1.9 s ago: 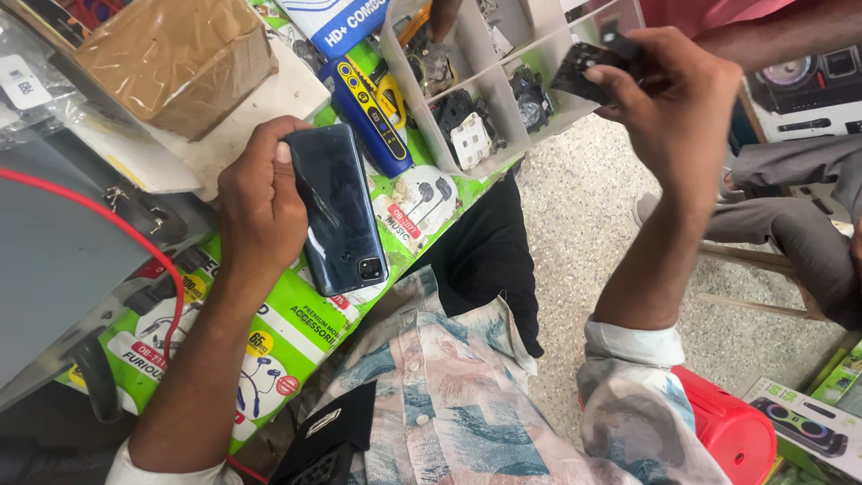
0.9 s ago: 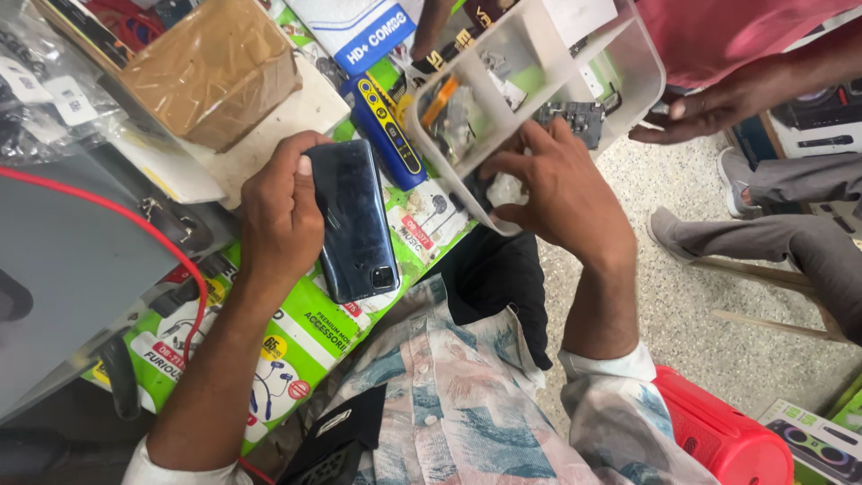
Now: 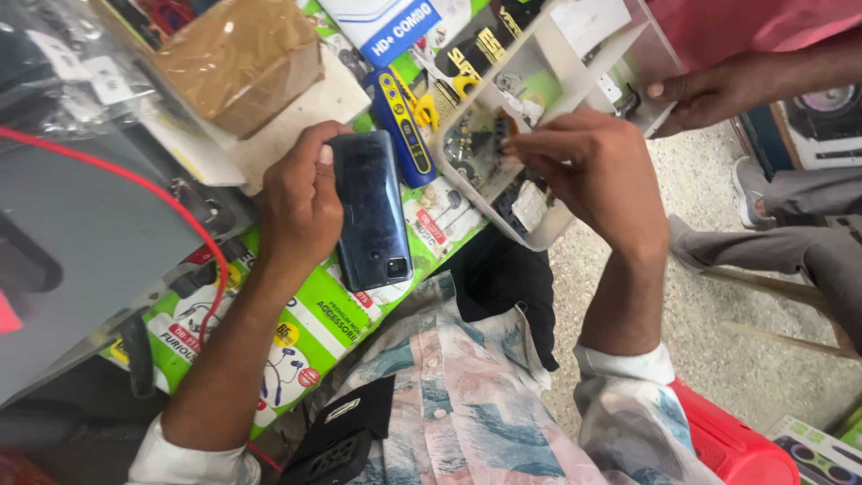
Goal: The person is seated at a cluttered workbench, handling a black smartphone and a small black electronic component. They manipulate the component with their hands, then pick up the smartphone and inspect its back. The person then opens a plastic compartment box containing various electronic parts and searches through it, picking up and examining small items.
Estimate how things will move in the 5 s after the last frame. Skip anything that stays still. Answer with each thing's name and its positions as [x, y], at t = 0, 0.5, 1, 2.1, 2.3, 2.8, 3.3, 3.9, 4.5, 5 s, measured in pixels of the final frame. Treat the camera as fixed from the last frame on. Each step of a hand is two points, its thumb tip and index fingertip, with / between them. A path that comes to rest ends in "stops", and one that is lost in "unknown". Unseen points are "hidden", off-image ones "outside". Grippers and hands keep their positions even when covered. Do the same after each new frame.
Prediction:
clear plastic compartment box: [555, 108] [555, 108] [555, 108] [555, 108] [555, 108] [555, 108] [555, 108] [555, 108] [531, 133] [521, 124]
orange flex cable: [512, 131] [564, 78] [395, 116] hidden hidden hidden hidden hidden hidden hidden
left hand: [325, 151]/[344, 134] [325, 168]/[337, 144] [323, 161]/[333, 145] [330, 161]/[342, 144] [334, 157]/[347, 144] stops
right hand: [522, 156]/[512, 141] [554, 100]/[541, 106] [425, 156]/[402, 144] [521, 73]/[500, 54] [490, 144]/[469, 125] [511, 146]/[504, 123] [541, 205]/[531, 178] [578, 206]/[573, 173] [498, 252]/[486, 231] [508, 229]/[518, 213]

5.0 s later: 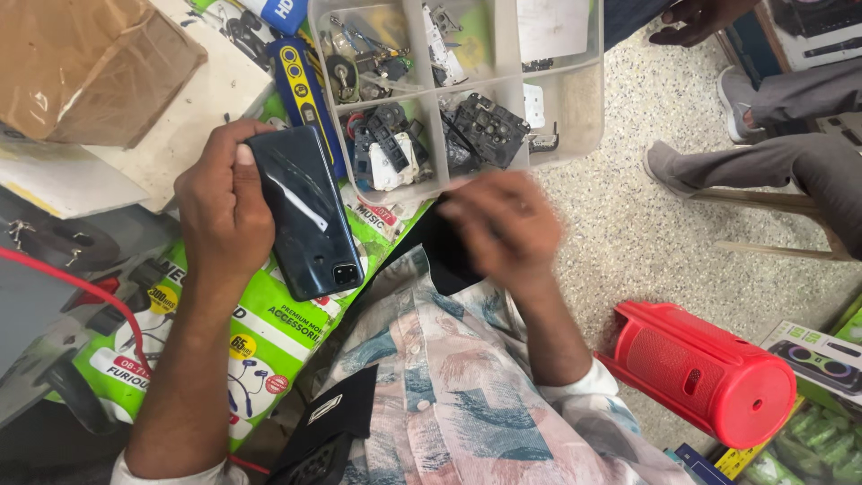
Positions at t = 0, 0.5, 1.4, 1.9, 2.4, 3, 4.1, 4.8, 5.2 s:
dark blue smartphone: [306, 212] [306, 213] [293, 222] stops
clear plastic compartment box: [458, 84] [458, 81] [451, 105] stops
flat black electronic component: [488, 128] [484, 129] [453, 130] [432, 131] [432, 131] [432, 131] [432, 131] [432, 131] hidden
small white plastic plate: [392, 162] [392, 162] [366, 172] [414, 167] [384, 197] stops
narrow black and white phone part: [442, 51] [442, 51] [442, 51] [442, 51] [442, 51] [442, 51] [524, 19] [471, 77] [471, 77]
left hand: [243, 145]/[265, 129] [244, 145]/[266, 131] [241, 153]/[260, 137] [241, 153]/[261, 137] [242, 157]/[263, 138] [241, 155]/[259, 135] [227, 160]/[246, 146] stops
right hand: [459, 204]/[465, 187] [474, 172]/[506, 110] [388, 172]/[406, 147] [436, 167]/[433, 148] [381, 206]/[388, 170] [480, 100]/[477, 65] [522, 37]/outside [481, 183]/[491, 125] [541, 102]/[561, 77]

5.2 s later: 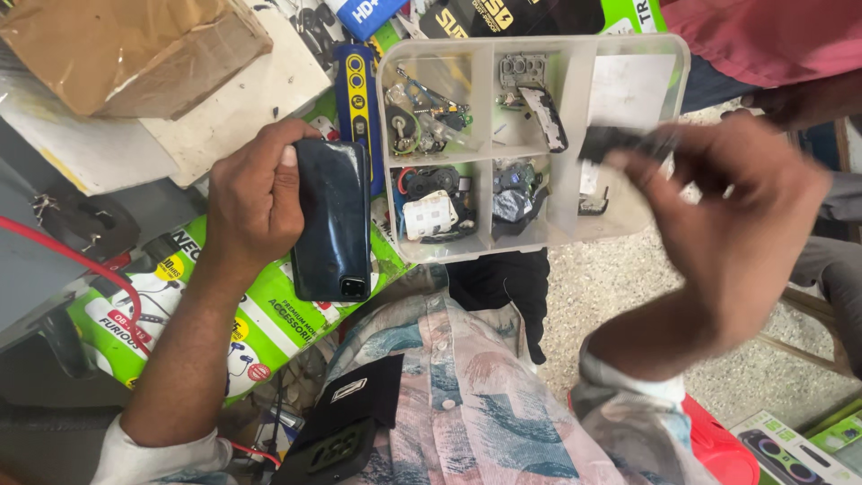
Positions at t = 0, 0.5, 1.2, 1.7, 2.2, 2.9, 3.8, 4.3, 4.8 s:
dark blue smartphone: [331, 220] [325, 221] [318, 225] [313, 227] [309, 224] [313, 226] [303, 237] stops
black phone speaker module: [622, 144] hidden hidden hidden hidden hidden hidden [507, 115] [507, 115]
left hand: [290, 143]/[310, 133] [283, 145]/[303, 130] [283, 147]/[299, 128] [277, 147]/[295, 130] [275, 145]/[291, 127] [277, 153]/[295, 130] [273, 158]/[292, 143] stops
right hand: [611, 161]/[638, 142] [456, 131]/[457, 118] [505, 150]/[474, 131] [432, 129]/[422, 100] [499, 102]/[496, 81] [474, 96]/[474, 87] [458, 105]/[455, 93] outside [495, 86]/[489, 68]

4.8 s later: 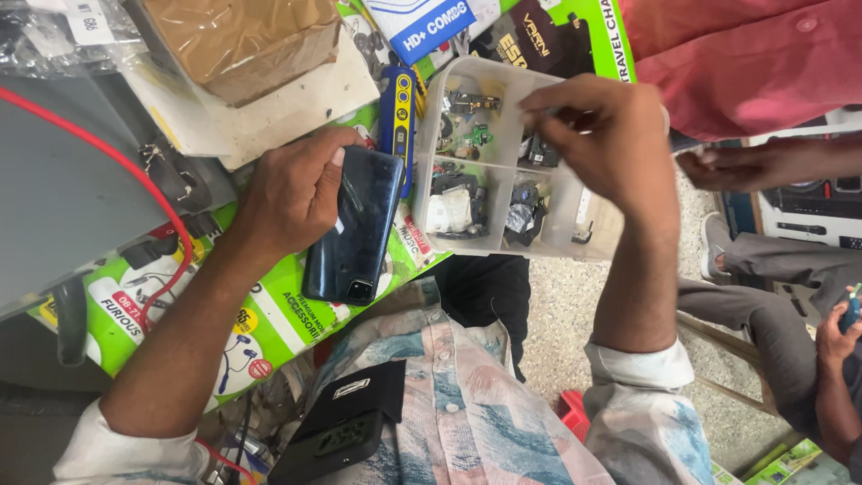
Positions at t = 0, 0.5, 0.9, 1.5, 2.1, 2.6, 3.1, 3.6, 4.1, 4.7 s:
dark blue smartphone: [354, 225] [358, 223] [359, 220] [361, 221] [362, 221] [361, 220] [360, 224] [358, 223] [370, 222] [377, 214]
left hand: [340, 152]/[356, 139] [344, 148]/[360, 139] [343, 147]/[360, 137] [346, 147]/[364, 139] [349, 147]/[364, 138] [347, 147]/[364, 139] [346, 149]/[363, 139] [344, 152]/[362, 140] [355, 151]/[371, 141] [359, 147]/[376, 136]
right hand: [535, 113]/[532, 97] [467, 136]/[468, 103] [525, 105]/[532, 93] [518, 102]/[495, 91] [508, 108]/[494, 109] [498, 114]/[511, 118] [597, 67]/[605, 54] [591, 65]/[582, 50] [550, 123]/[526, 102] [511, 139]/[479, 133]

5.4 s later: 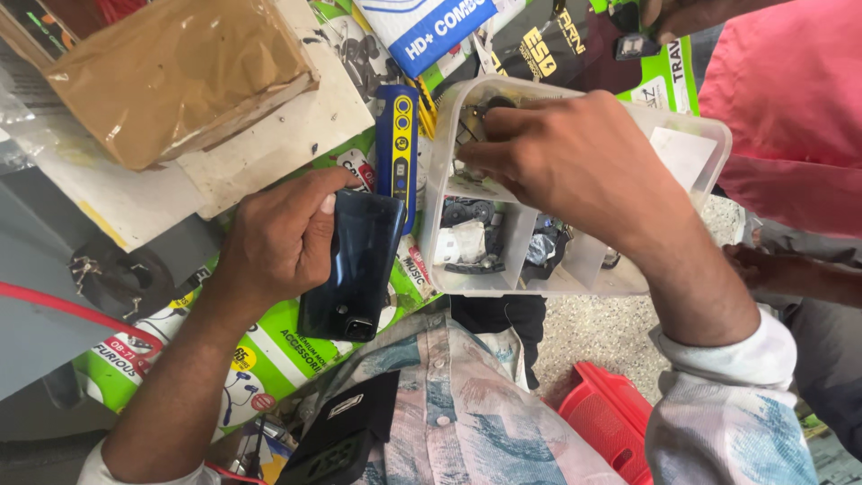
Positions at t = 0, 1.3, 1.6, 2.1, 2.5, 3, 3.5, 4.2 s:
dark blue smartphone: [353, 265] [344, 278] [344, 278] [340, 279] stops
left hand: [328, 194]/[347, 179] [322, 202]/[341, 187] [322, 201]/[341, 186] [318, 202]/[340, 185] [316, 203]/[337, 186] [310, 205]/[330, 189] [315, 201]/[334, 185] [318, 204]/[339, 189]
right hand: [488, 174]/[472, 157] [482, 185]/[447, 185] [490, 176]/[456, 164] [637, 21]/outside [459, 157]/[473, 140] [544, 118]/[544, 106] [523, 128]/[510, 104] [536, 201]/[483, 184]

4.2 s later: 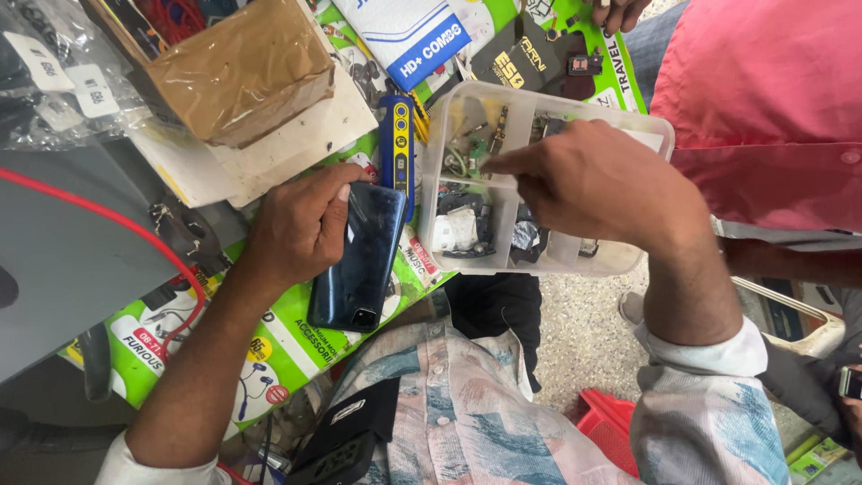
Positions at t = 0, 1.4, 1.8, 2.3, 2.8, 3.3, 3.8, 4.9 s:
dark blue smartphone: [358, 257] [368, 250] stops
small white plastic plate: [455, 229] [590, 177] [470, 230] [457, 224] [546, 166] hidden hidden hidden
left hand: [345, 186]/[363, 175] [354, 179]/[368, 169] [357, 177]/[372, 168] stops
right hand: [529, 183]/[484, 173] [585, 177]/[600, 160] [505, 230]/[499, 194] [465, 230]/[456, 200] [526, 185]/[524, 161] [463, 221]/[464, 189] [492, 200]/[494, 183] [533, 201]/[535, 167]

